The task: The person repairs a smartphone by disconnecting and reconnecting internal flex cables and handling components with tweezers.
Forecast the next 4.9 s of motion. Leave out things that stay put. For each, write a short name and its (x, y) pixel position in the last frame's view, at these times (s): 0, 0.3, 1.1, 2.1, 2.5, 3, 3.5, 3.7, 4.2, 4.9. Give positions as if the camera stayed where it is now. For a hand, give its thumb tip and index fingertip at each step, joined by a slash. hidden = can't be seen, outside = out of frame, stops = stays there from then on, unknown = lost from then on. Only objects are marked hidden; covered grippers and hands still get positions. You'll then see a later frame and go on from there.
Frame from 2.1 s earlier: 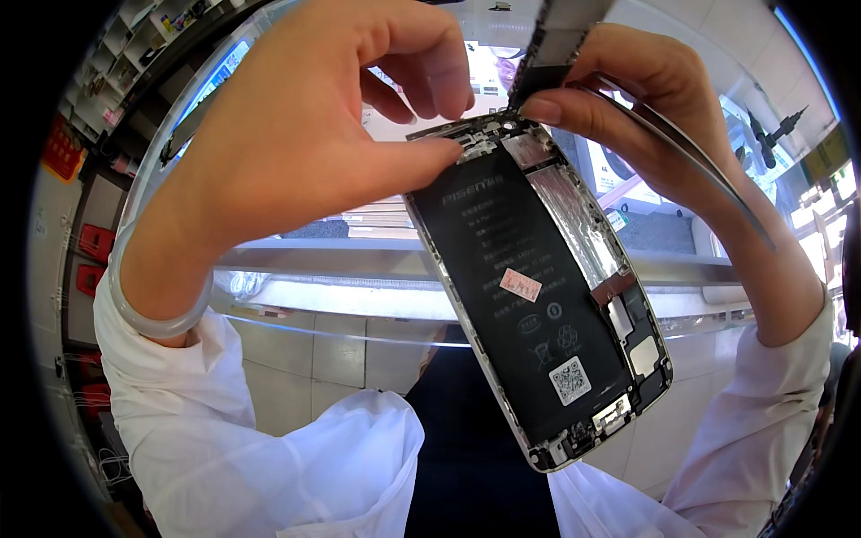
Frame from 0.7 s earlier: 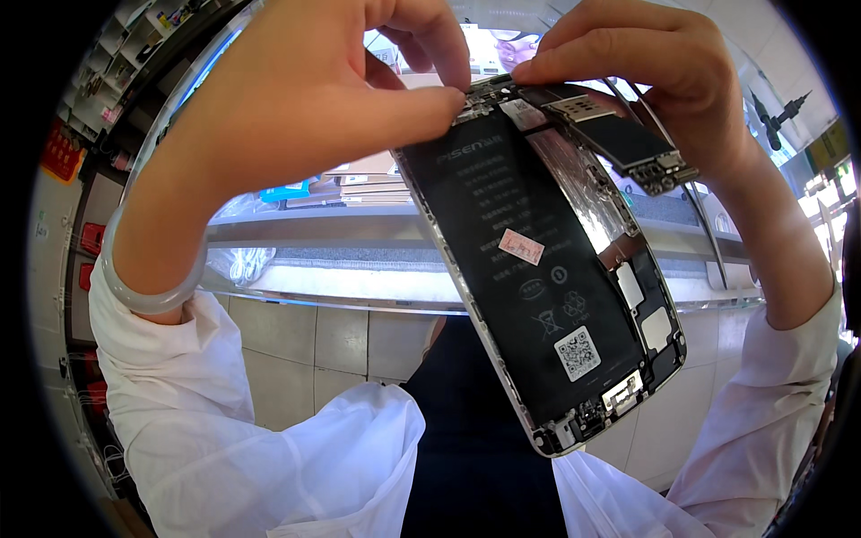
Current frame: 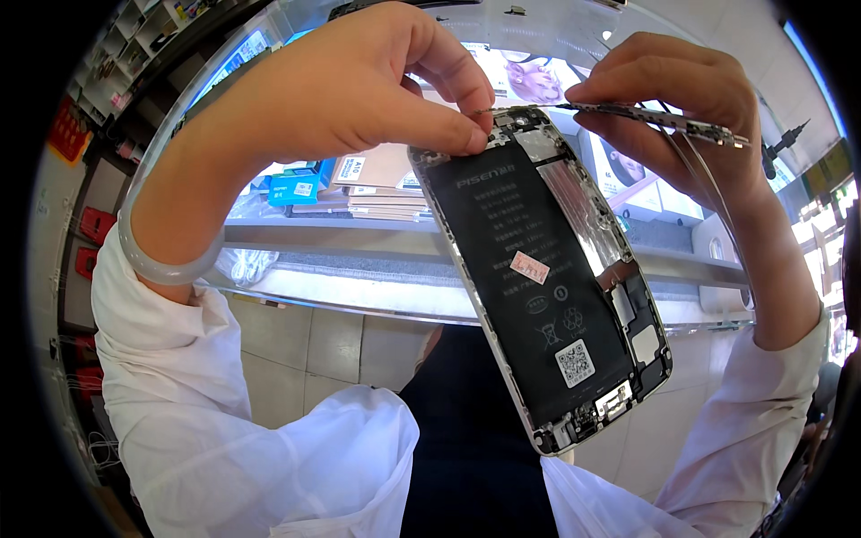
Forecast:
L-shaped logic board: (639, 117) (645, 111) (644, 102) (644, 111) (651, 110) (637, 74) (577, 155) (577, 193) (590, 177) (606, 150)
metal tweezers: (706, 186) (707, 179) (692, 170) (697, 187) (698, 192) (680, 164) (658, 213) (650, 214) (655, 189) (676, 232)
left hand: (456, 154)/(442, 135) (453, 147)/(430, 126) (468, 163)/(472, 139) (481, 125)/(491, 122) (483, 117)/(489, 124) (483, 108)/(485, 123) (469, 95)/(457, 118) (470, 99)/(458, 121) (458, 113)/(468, 122) (476, 110)/(474, 128)
right hand: (597, 126)/(582, 101) (597, 122)/(584, 97) (587, 122)/(571, 90) (610, 100)/(580, 73) (601, 116)/(580, 88) (559, 117)/(551, 87) (559, 132)/(533, 94) (556, 134)/(525, 106) (548, 137)/(530, 103) (566, 124)/(542, 89)

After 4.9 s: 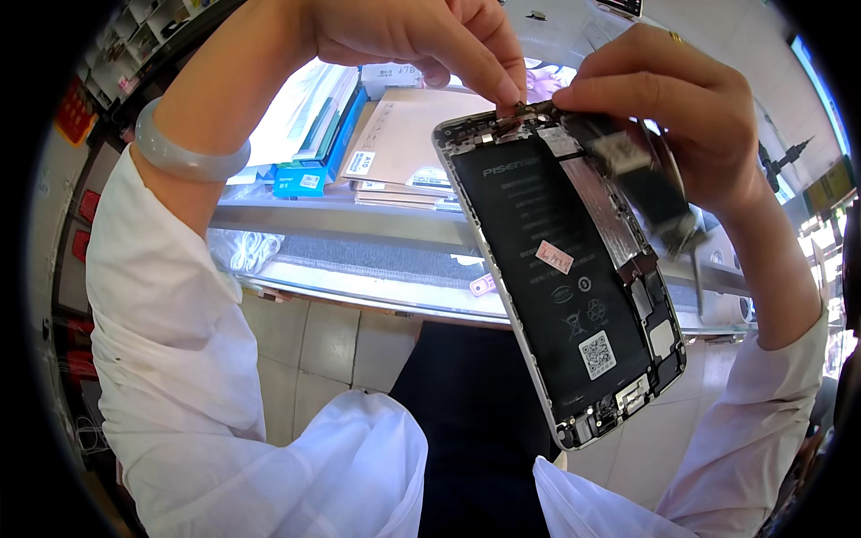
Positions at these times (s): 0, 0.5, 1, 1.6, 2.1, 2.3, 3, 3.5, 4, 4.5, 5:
L-shaped logic board: (628, 161) (573, 42) (566, 45) (602, 135) (604, 103) (598, 118) (572, 160) (587, 181) (587, 187) (576, 164) (529, 112)
metal tweezers: (690, 242) (709, 148) (714, 143) (684, 165) (708, 180) (702, 190) (680, 192) (673, 198) (675, 205) (676, 205) (682, 188)
left hand: (507, 113)/(500, 132) (487, 87)/(500, 94) (486, 102)/(509, 96) (460, 130)/(470, 111) (474, 135)/(501, 95) (479, 129)/(491, 101) (466, 125)/(473, 102) (473, 121)/(476, 106) (475, 126)/(475, 111) (476, 121)/(472, 109) (481, 116)/(476, 102)
right hand: (593, 134)/(572, 98) (563, 99)/(579, 84) (563, 98)/(568, 88) (572, 127)/(551, 105) (571, 125)/(548, 101) (562, 130)/(540, 101) (564, 134)/(546, 101) (576, 146)/(555, 116) (577, 156)/(556, 121) (573, 142)/(556, 113) (598, 102)/(576, 65)

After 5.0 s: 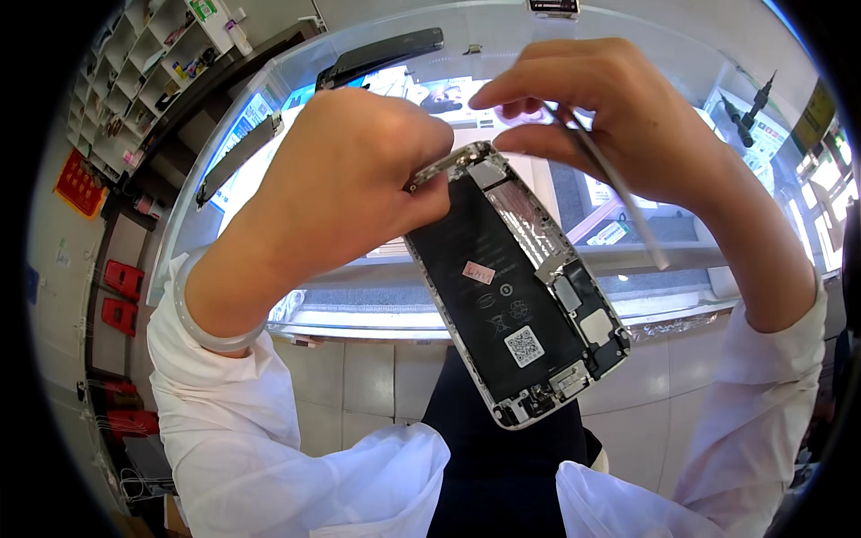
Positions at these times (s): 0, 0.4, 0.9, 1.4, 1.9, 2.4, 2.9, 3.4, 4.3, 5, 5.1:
open smartphone chassis with black battery: (509, 280) (519, 276) (528, 247) (527, 104) (491, 30) (523, 30) (527, 40) (461, 30) (513, 50) stops
L-shaped logic board: (457, 157) (489, 150) (484, 121) (404, 62) (385, 80) (370, 123) (381, 208) (384, 244) stops
metal tweezers: (615, 182) (634, 400) (579, 410) (677, 229) (680, 38) (719, 41) outside outside (691, 191) (663, 143) (663, 143)
left hand: (424, 169)/(414, 161) (443, 184)/(424, 174) (445, 173)/(434, 166) (453, 127)/(444, 129) (450, 121)/(447, 113) (380, 121)/(410, 114) (379, 252)/(385, 198) (424, 211)/(403, 148) (456, 124)/(472, 108) (441, 132)/outside (441, 131)/outside
right hand: (516, 129)/(488, 103) (558, 404)/(592, 279) (523, 354)/(575, 302) (555, 182)/(554, 76) (569, 64)/outside (589, 49)/outside (626, 35)/outside (596, 33)/outside (674, 145)/(670, 141) (531, 285)/(522, 243) (527, 280)/(518, 239)

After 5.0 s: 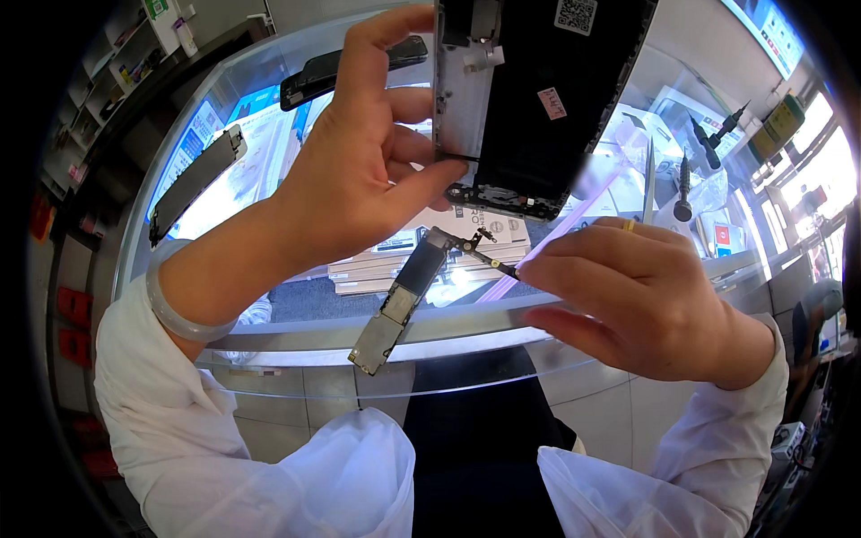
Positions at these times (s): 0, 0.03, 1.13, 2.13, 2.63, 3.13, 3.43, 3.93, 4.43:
open smartphone chassis with black battery: (535, 87) (534, 88) (544, 102) (556, 114) (537, 112) (519, 111) (516, 114) (503, 114) (506, 120)
L-shaped logic board: (402, 299) (402, 299) (468, 338) (443, 326) (426, 305) (421, 314) (421, 318) (402, 307) (402, 303)
left hand: (442, 166)/(407, 2) (442, 166)/(403, 1) (453, 207)/(489, 201) (406, 223)/(479, 225) (409, 242)/(481, 235) (445, 270)/(475, 241) (457, 268)/(484, 243) (452, 264)/(472, 243) (453, 261)/(479, 245)
right hand: (540, 323)/(538, 289) (535, 318)/(533, 285) (567, 264)/(580, 271) (557, 257)/(577, 266) (555, 254)/(580, 256) (555, 259)/(581, 260) (557, 262)/(579, 260) (556, 271)/(574, 261) (552, 281)/(574, 262)

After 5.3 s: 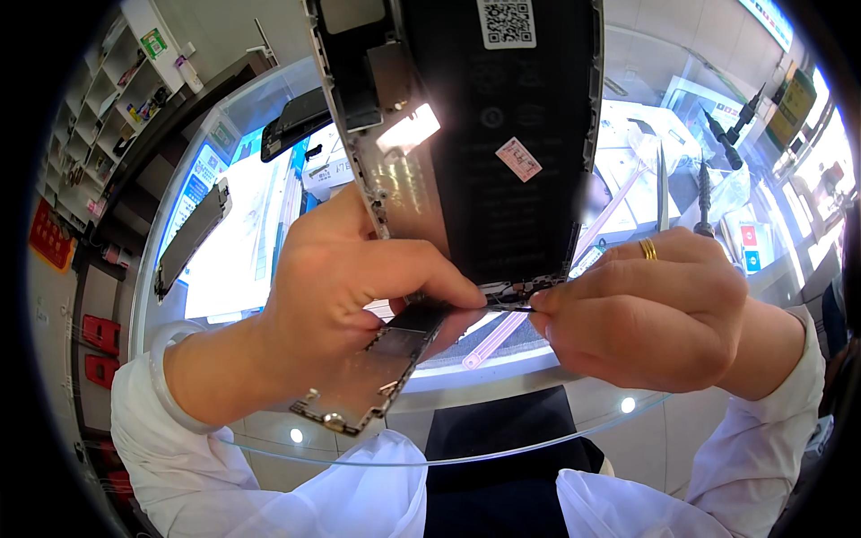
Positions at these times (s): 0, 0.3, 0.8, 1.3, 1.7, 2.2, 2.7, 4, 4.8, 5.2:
open smartphone chassis with black battery: (474, 145) (483, 142) (589, 240) (636, 264) (596, 282) (367, 230) (352, 379) (508, 361) stops
L-shaped logic board: (383, 356) (382, 341) (455, 215) (553, 180) (549, 232) (306, 176) (354, 319) (539, 304) stops
small metal bracket: hidden hidden hidden hidden hidden hidden hidden (490, 210) (462, 229) (464, 231)
left hand: (446, 316)/(455, 306) (450, 330)/(455, 318) (496, 378)/(493, 335) (530, 364)/(557, 162) (531, 379)/(541, 193) (308, 349)/(343, 149) (281, 399)/(361, 302) (406, 286)/(455, 176) (439, 239)/(427, 224) (437, 245)/(427, 230)
right hand: (548, 318)/(567, 316) (603, 202)/(625, 82) (634, 95)/(568, 73) (724, 191)/(672, 140) (698, 247)/(659, 159) (578, 245)/(532, 110) (569, 424)/(558, 366) (504, 212)/(484, 191) (485, 239)/(463, 219) (493, 234)/(471, 219)

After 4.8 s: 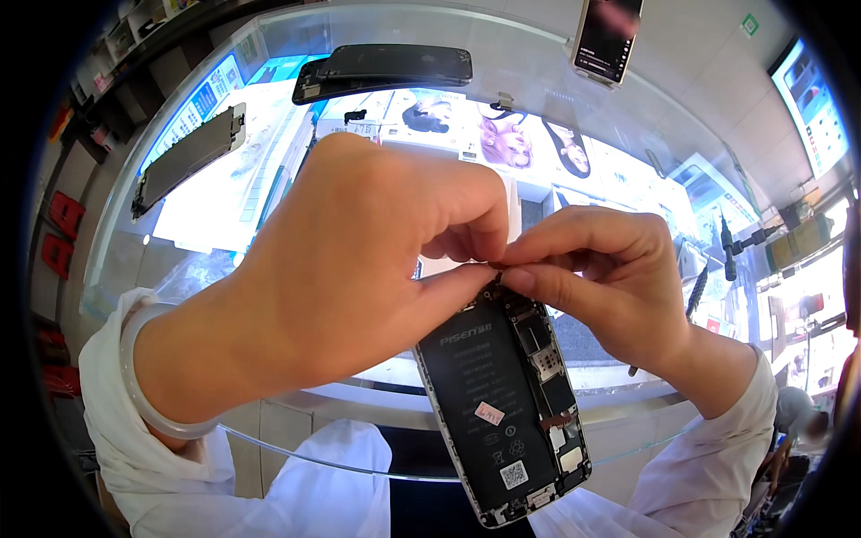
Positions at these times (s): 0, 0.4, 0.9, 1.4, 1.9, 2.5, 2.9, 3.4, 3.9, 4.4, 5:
small metal bracket: (496, 268) (494, 267) (487, 271) (506, 261) (507, 257) (510, 251) (505, 259) (507, 262) (488, 266) (484, 273) hidden
left hand: (471, 269)/(469, 255) (465, 272)/(463, 257) (428, 267)/(449, 261) (481, 288)/(477, 265) (493, 264)/(480, 266) (503, 247)/(480, 258) (499, 243)/(475, 253) (495, 255)/(475, 257) (459, 261)/(465, 252) (435, 272)/(461, 265) (423, 283)/(474, 271)
right hand: (512, 283)/(499, 257) (515, 275)/(504, 258) (517, 276)/(502, 262) (522, 279)/(517, 255) (529, 264)/(511, 228) (520, 278)/(519, 232) (524, 270)/(532, 218) (522, 272)/(539, 220) (509, 283)/(523, 242) (526, 266)/(519, 244) (545, 285)/(500, 271)

